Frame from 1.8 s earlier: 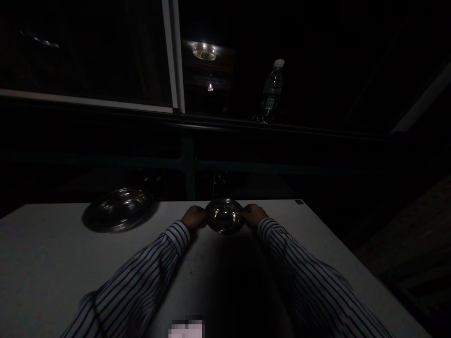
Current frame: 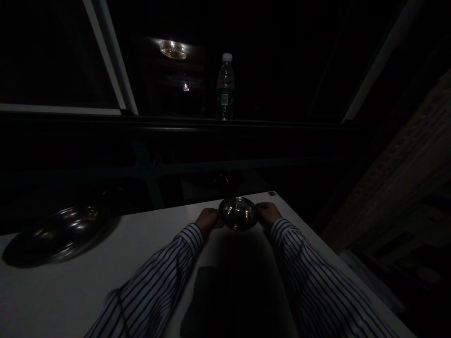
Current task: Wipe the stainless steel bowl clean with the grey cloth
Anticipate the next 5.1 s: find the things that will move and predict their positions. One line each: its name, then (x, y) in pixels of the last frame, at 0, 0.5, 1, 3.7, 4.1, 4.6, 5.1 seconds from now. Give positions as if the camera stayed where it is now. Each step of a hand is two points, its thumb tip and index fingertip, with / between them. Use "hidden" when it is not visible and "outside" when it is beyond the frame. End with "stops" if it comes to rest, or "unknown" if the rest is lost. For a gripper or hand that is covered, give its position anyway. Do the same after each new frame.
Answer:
right hand: (252, 206)/(252, 209) (254, 205)/(255, 204) (227, 277)/(222, 264) (176, 324)/(174, 308) (115, 331)/(109, 324) (102, 243)/(108, 247) (87, 218)/(99, 216)

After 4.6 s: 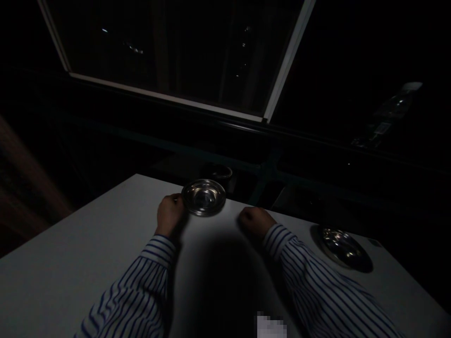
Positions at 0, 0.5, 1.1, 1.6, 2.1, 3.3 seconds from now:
small stainless steel bowl: (204, 197) (204, 197) (205, 197) (208, 184) (219, 191) (277, 263)
left hand: (183, 198)/(185, 199) (182, 198)/(186, 197) (183, 198)/(185, 196) (183, 195)/(184, 195) (196, 189)/(200, 189) (259, 247)/(253, 247)
right hand: (242, 216)/(240, 219) (219, 190)/(222, 191) (220, 190)/(223, 191) (221, 180)/(222, 181) (240, 188)/(242, 189) unknown

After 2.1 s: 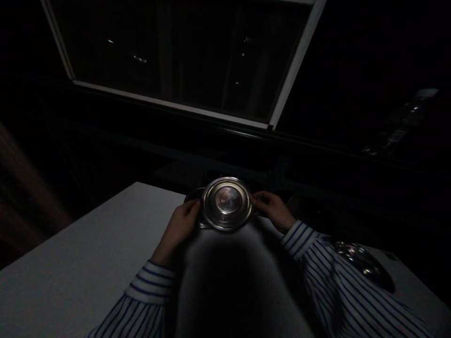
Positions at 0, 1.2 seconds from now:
small stainless steel bowl: (227, 203) (291, 285)
left hand: (202, 201)/(205, 200) (272, 267)/(264, 265)

